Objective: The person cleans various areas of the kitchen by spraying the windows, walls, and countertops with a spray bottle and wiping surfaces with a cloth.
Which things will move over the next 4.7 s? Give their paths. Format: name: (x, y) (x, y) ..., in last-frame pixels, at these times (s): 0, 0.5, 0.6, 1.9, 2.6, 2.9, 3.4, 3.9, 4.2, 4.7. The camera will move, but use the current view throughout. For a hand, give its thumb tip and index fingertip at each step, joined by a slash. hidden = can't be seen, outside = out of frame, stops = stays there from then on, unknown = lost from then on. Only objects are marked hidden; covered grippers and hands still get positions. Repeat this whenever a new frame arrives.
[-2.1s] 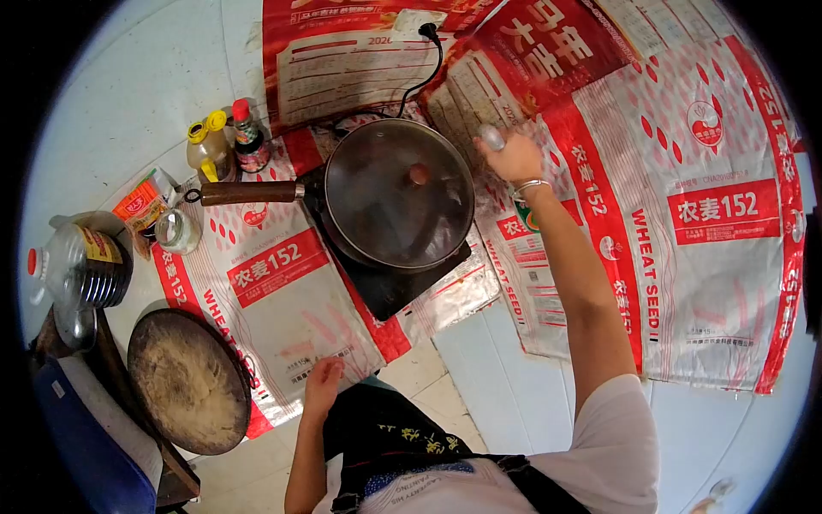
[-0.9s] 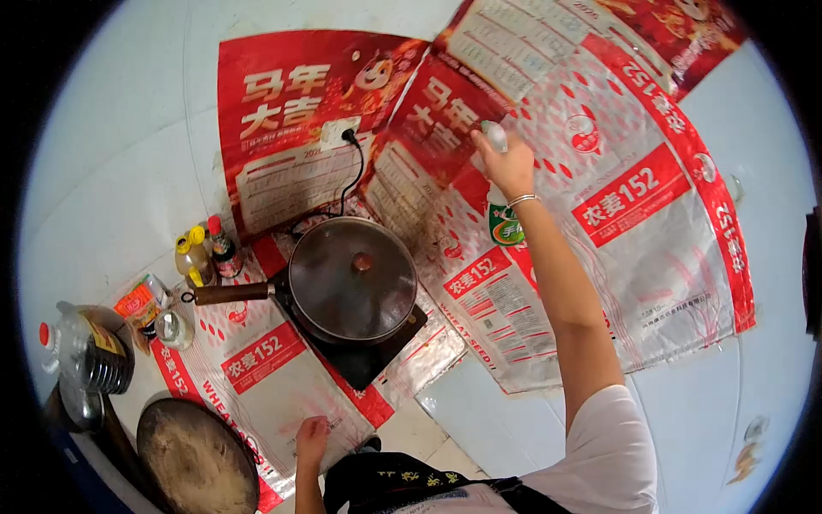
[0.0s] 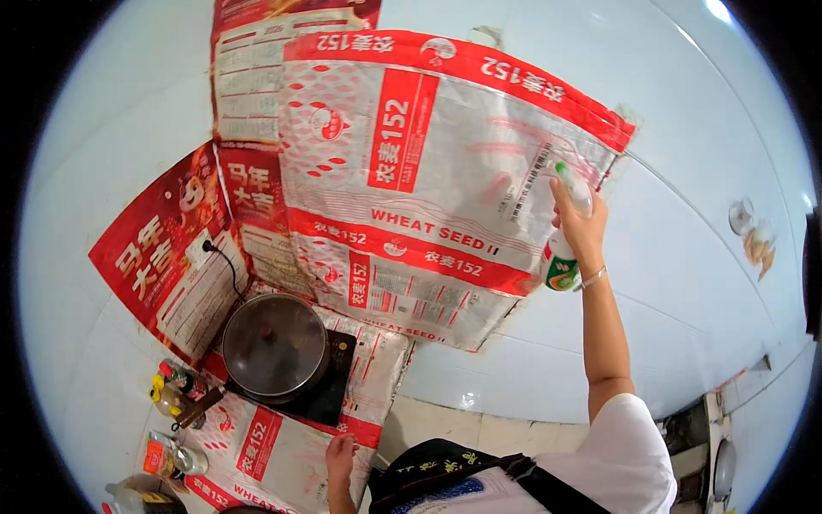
white and green spray bottle: (565, 244) (510, 197) (461, 124) (205, 250) (200, 251) (202, 303) (249, 466) outside outside outside
left hand: (347, 434)/(351, 432) (343, 435)/(346, 435) (333, 443)/(337, 441) (321, 493)/(322, 490) (316, 491)/(317, 489) (319, 489)/(318, 487) (268, 458)/(229, 468) outside outside outside
right hand: (551, 181)/(557, 183) (456, 133)/(476, 128) (376, 59)/(406, 53) (148, 254)/(155, 248) (147, 231)/(154, 231) (146, 305)/(146, 293) (254, 499)/(215, 474) outside outside outside

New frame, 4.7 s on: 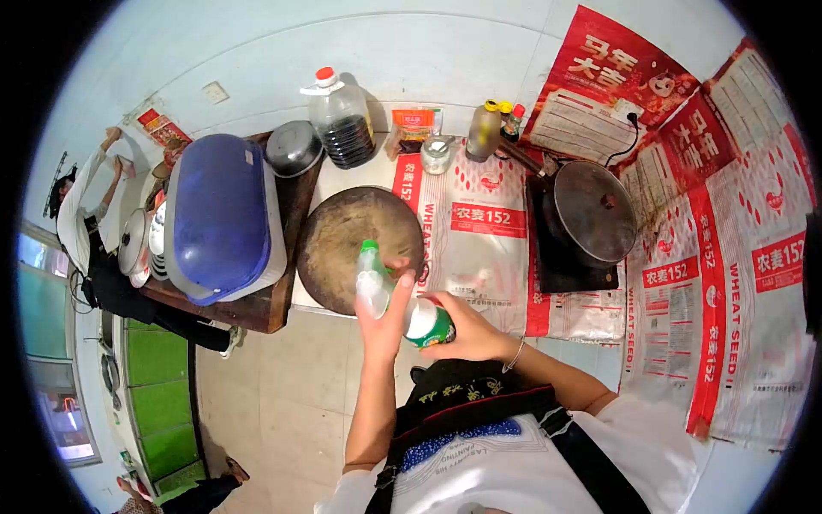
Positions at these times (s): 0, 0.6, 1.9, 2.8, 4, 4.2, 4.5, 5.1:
white and green spray bottle: (408, 311) (416, 231) (345, 190) (335, 207) stops
small glass jar with spoon: (437, 155) (437, 155) (431, 159) (439, 185) stops
left hand: (410, 274)/(395, 257) (397, 209)/(394, 211) (350, 188)/(340, 185) (353, 216)/(335, 206) (404, 124)/(406, 120) (415, 114)/(416, 109) (412, 121)/(408, 110) (416, 125)/(414, 123)
right hand: (424, 351)/(424, 292) (452, 205)/(459, 188) (425, 161)/(436, 140) (454, 215)/(470, 197) (487, 282)/(488, 284) stops

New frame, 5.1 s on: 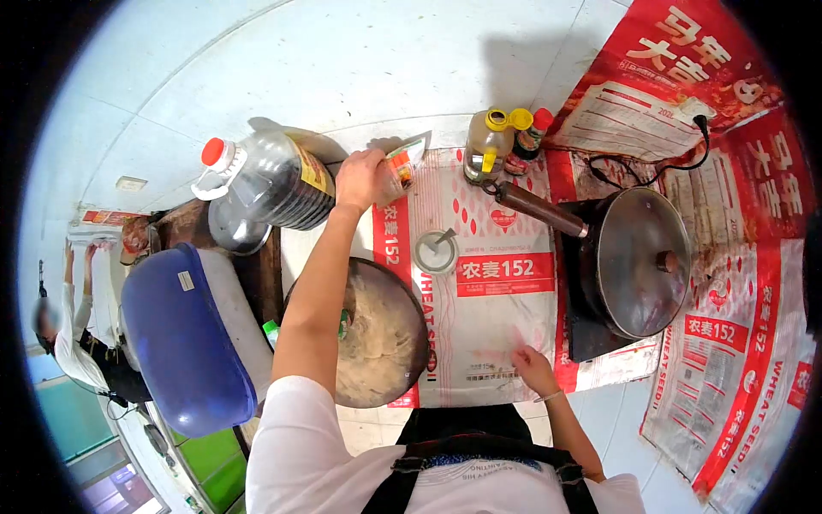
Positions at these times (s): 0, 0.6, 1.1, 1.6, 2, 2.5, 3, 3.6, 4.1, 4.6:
bunch of orange and clear seasoning packets: (398, 168) (379, 260) (403, 353) (394, 410) (395, 400) (469, 379) (446, 391) (437, 407) (455, 421) (454, 428)
left hand: (384, 164)/(381, 158) (360, 233)/(354, 237) (376, 332)/(374, 330) (394, 378)/(387, 371) (396, 380)/(368, 360) (428, 361)/(415, 345) (436, 418)/(423, 408) (411, 405)/(396, 396) (420, 417)/(433, 412) (487, 435)/(484, 430)
right hand: (512, 353)/(514, 352) (510, 353)/(509, 349) (471, 368)/(469, 340) (400, 364)/(403, 359) (423, 374)/(431, 365) (482, 359)/(482, 354) (447, 364)/(450, 360) (443, 345)/(447, 342) (471, 360)/(467, 363) (471, 357)/(467, 365)

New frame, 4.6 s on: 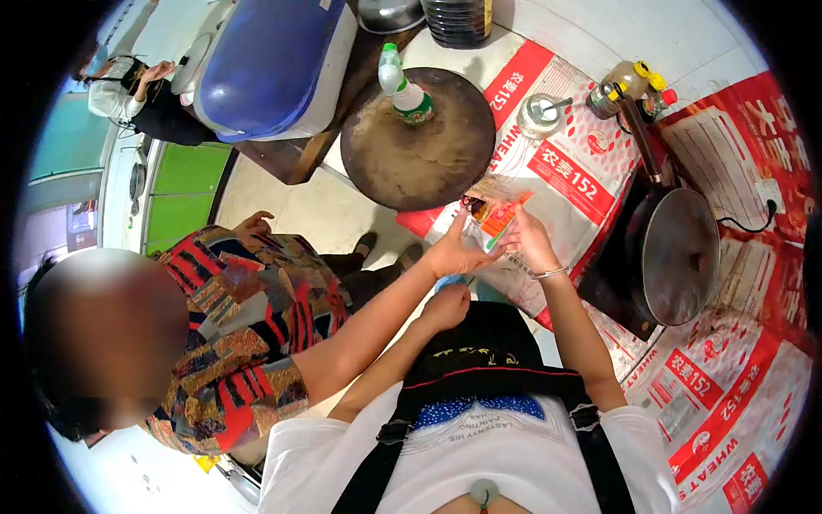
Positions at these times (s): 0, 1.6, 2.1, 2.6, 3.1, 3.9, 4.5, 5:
white and green spray bottle: (405, 93) (409, 101) (577, 187) (732, 204) (732, 223) hidden hidden (748, 361)
bunch of orange and clear seasoning packets: (491, 212) (213, 235) stops
left hand: (468, 301)/(467, 297) (429, 316)/(427, 318) (586, 254)/(533, 165) (716, 225)/(723, 179) (627, 148)/(632, 150) (600, 172)/(608, 172) (624, 73)/(615, 72) (623, 91)/(614, 92)
right hand: (519, 201)/(504, 213) (389, 93)/(405, 85) (560, 172)/(573, 135) (751, 161)/(757, 143) (786, 150)/(762, 144) unknown

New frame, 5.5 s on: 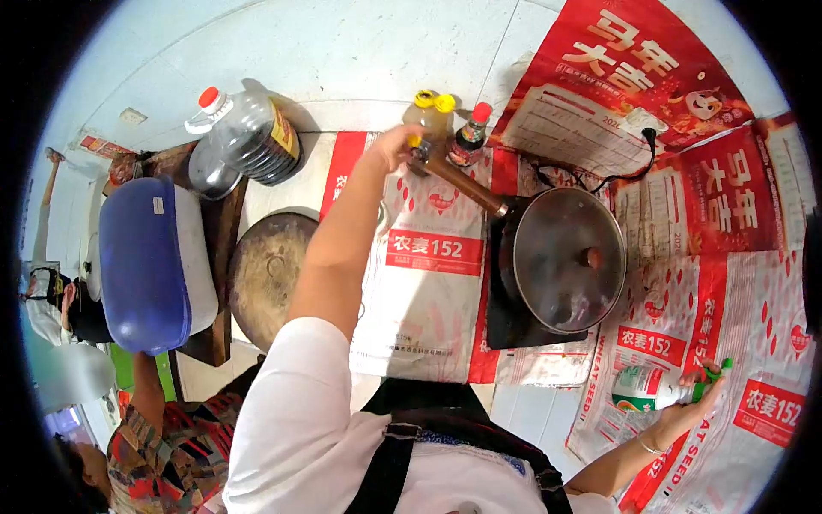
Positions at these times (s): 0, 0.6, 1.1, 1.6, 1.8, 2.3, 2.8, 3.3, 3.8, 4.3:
white and green spray bottle: (661, 387) (642, 364) (627, 356) (634, 358) (635, 364) (624, 356) (625, 377) (623, 367) (625, 387) (627, 386)
small glass jar with spoon: (381, 217) (381, 217) (381, 217) (381, 217) (381, 217) (381, 217) (373, 218) (375, 279) stops
oil bottle with yellow flip cap: (428, 125) (275, 226) (380, 336) stops
left hand: (421, 127)/(424, 129) (235, 264)/(254, 240) (369, 350)/(368, 338) (344, 311)/(345, 296) (343, 269)/(338, 259) (339, 270)/(320, 249) (386, 228)/(367, 195) (377, 279)/(378, 247) (482, 121)/(482, 104) (487, 120)/(485, 104)
right hand: (724, 375)/(710, 359) (708, 346)/(696, 327) (695, 330)/(680, 313) (697, 336)/(682, 320) (697, 344)/(683, 329) (690, 332)/(673, 316) (684, 358)/(672, 344) (680, 352)/(669, 340) (678, 378)/(668, 366) (681, 376)/(670, 365)

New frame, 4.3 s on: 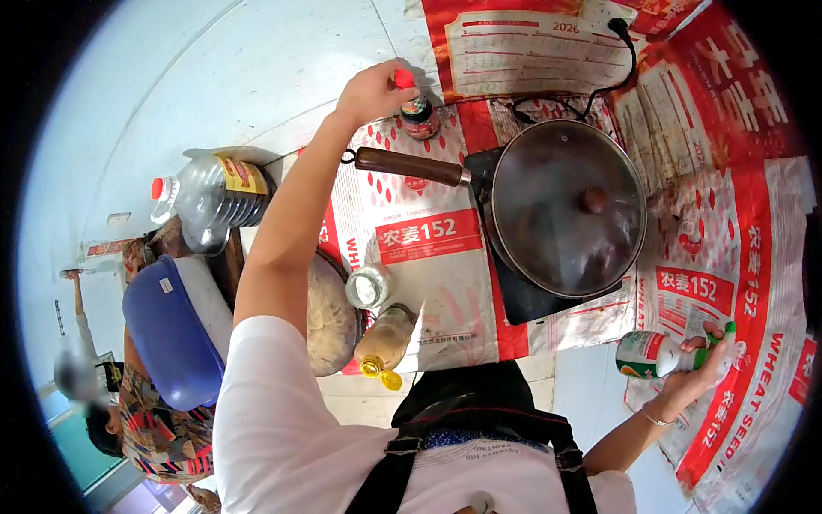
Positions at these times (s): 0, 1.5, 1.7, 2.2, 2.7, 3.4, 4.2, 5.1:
white and green spray bottle: (664, 355) (649, 369) (636, 363) (291, 396) (166, 247) (220, 195) (348, 85) (387, 88)
dark sauce bottle with red cap: (416, 109) (406, 273) (398, 280) stops
left hand: (412, 84)/(404, 68) (404, 287)/(400, 264) (391, 299)/(381, 270) (279, 393)/(274, 382) (276, 392)/(277, 387) (279, 384)/(281, 380) stops
right hand: (727, 339)/(716, 322) (711, 352)/(707, 328) (701, 330)/(699, 297) (161, 324)/(202, 286) (114, 222)/(141, 201) (177, 189)/(198, 162) (310, 132)/(315, 102) outside

